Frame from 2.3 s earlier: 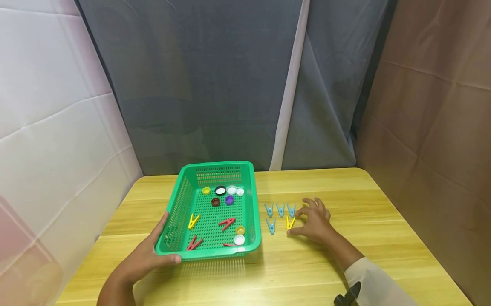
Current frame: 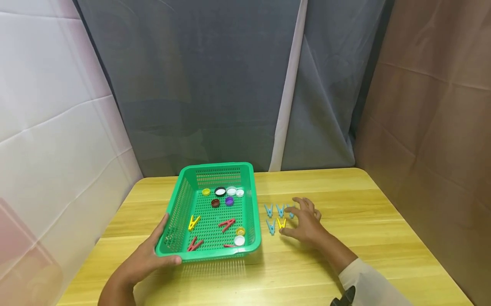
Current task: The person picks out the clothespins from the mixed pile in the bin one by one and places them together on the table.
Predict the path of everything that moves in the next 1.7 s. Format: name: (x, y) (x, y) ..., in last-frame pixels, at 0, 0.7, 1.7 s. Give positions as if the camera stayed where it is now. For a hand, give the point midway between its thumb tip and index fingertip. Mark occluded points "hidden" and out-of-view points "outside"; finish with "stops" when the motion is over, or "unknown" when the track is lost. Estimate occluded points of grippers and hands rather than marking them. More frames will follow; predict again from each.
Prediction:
right hand: (271, 219) (255, 199) (203, 211)

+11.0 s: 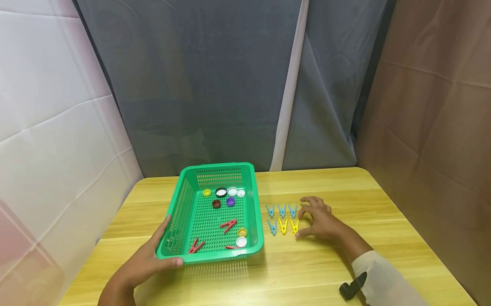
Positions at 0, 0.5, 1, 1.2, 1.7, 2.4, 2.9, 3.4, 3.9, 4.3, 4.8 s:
right hand: (287, 227) (286, 228) (286, 226) (285, 222) (282, 207) (255, 207) (225, 211) (207, 217) (207, 221) (208, 225) (209, 228)

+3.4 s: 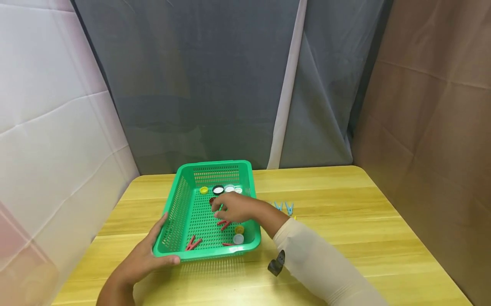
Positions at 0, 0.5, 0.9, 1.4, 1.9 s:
right hand: (204, 214) (204, 218) (205, 222) stops

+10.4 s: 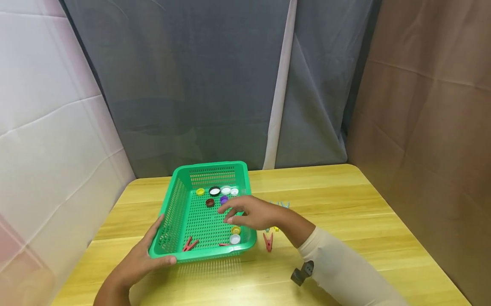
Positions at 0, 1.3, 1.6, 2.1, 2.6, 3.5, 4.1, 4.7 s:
red clothespin: (225, 245) hidden hidden hidden hidden hidden (217, 231) (217, 229)
right hand: (213, 217) (205, 240) (206, 242) (209, 242) (210, 241) (213, 243) (203, 226) (204, 220)

